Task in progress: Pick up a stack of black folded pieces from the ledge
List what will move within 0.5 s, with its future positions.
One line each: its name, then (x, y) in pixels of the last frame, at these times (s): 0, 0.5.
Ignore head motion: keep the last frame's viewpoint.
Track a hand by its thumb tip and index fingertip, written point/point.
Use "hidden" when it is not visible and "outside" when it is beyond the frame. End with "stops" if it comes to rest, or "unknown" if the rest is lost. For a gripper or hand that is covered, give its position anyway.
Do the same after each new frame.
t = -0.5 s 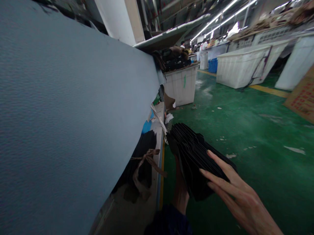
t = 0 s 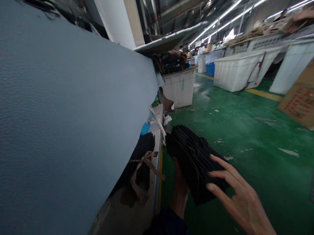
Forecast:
right hand: (209, 182)/(211, 176) (215, 178)/(207, 171)

